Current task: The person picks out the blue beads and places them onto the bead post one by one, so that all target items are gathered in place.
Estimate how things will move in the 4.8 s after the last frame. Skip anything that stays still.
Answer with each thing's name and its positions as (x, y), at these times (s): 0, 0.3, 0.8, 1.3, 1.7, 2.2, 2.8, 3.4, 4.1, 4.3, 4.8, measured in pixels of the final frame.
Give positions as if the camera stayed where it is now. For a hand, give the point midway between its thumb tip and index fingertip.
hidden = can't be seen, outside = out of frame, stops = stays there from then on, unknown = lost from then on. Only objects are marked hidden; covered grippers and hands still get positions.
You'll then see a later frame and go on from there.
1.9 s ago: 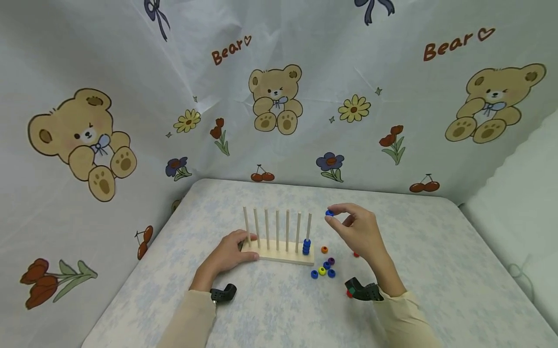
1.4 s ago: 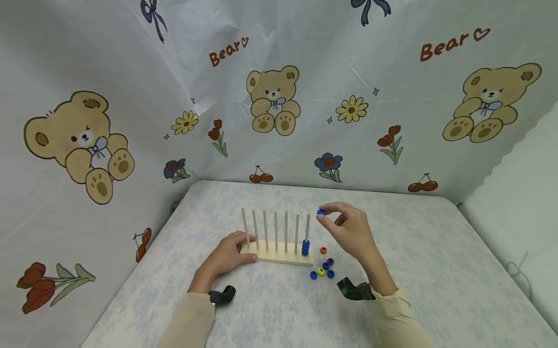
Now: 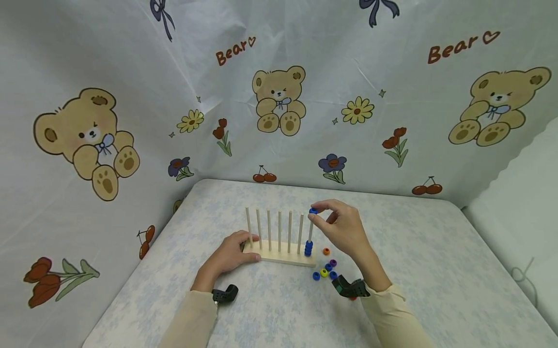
blue bead: (313, 211) (313, 212) (313, 215) (313, 216) (313, 216) (310, 240) stops
right hand: (314, 214) (314, 215) (314, 217) (314, 219) (314, 218) (317, 220) (325, 221) (330, 231) (334, 247) (335, 252) (337, 263)

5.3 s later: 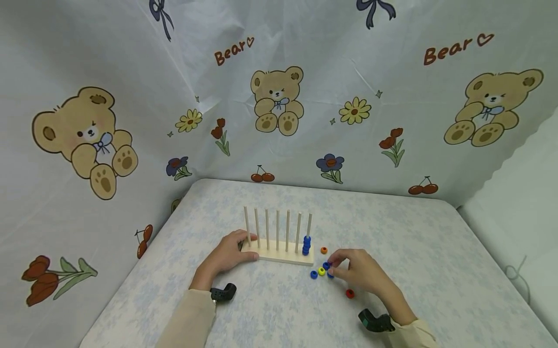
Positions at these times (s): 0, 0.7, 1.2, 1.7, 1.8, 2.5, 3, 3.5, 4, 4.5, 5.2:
blue bead: (330, 276) (330, 276) (330, 275) (330, 275) (330, 275) (329, 269) (329, 260) (329, 248) (323, 242) (323, 232) (321, 214)
right hand: (333, 269) (331, 275) (333, 280) (333, 280) (333, 280) (332, 273) (332, 266) (331, 254) (325, 248) (325, 235) (324, 217)

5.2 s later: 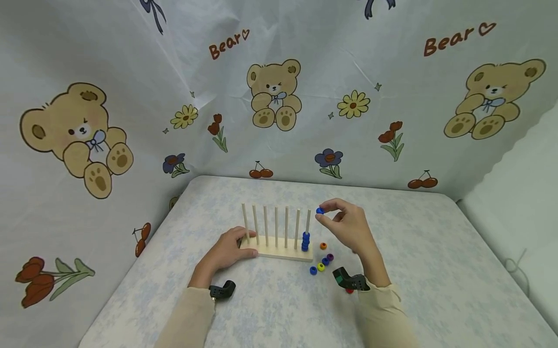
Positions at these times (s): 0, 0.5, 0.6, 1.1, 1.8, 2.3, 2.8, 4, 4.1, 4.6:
blue bead: (320, 211) (322, 205) (322, 205) (320, 202) (313, 205) (310, 207) (311, 208) (310, 211) stops
right hand: (322, 214) (325, 208) (324, 207) (321, 205) (315, 207) (311, 208) (312, 209) (312, 213) stops

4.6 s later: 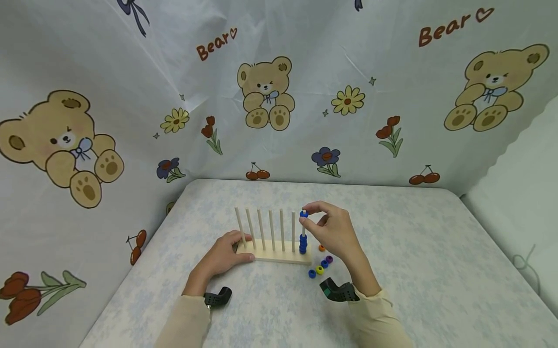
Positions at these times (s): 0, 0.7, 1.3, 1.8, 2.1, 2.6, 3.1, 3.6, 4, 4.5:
blue bead: (303, 214) (303, 233) stops
right hand: (305, 216) (310, 214) (319, 214) (321, 218) (321, 223) (323, 225) (322, 229) (328, 241) (326, 252) (325, 262)

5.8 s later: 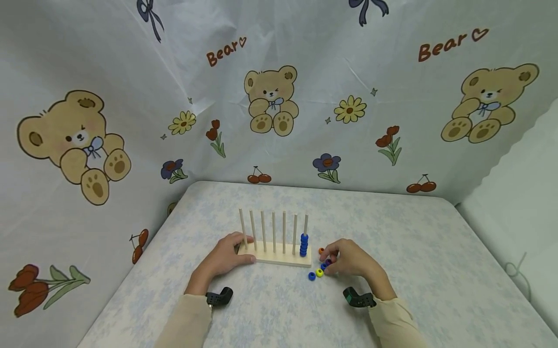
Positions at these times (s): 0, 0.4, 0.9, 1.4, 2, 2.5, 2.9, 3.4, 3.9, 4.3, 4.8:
blue bead: (323, 266) (324, 266) (325, 266) (324, 266) (324, 262) (324, 257) (324, 252) (325, 244) (325, 236) (326, 233) (328, 227)
right hand: (327, 269) (328, 270) (328, 270) (328, 271) (327, 267) (327, 261) (327, 257) (327, 250) (328, 242) (328, 238) (330, 231)

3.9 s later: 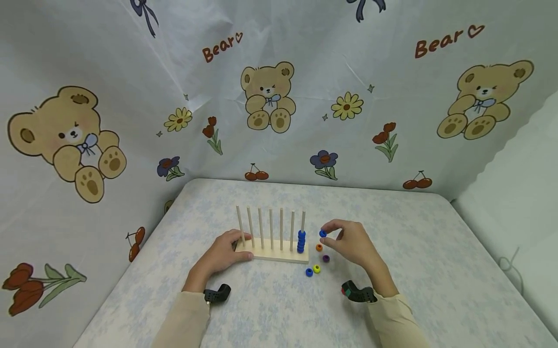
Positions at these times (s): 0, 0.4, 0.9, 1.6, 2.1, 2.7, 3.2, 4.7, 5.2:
blue bead: (323, 233) (323, 230) (325, 224) (326, 219) (327, 214) (323, 208) (316, 203) (306, 209) (304, 212)
right hand: (325, 239) (325, 234) (327, 228) (328, 222) (329, 216) (324, 211) (318, 206) (306, 212) (306, 213)

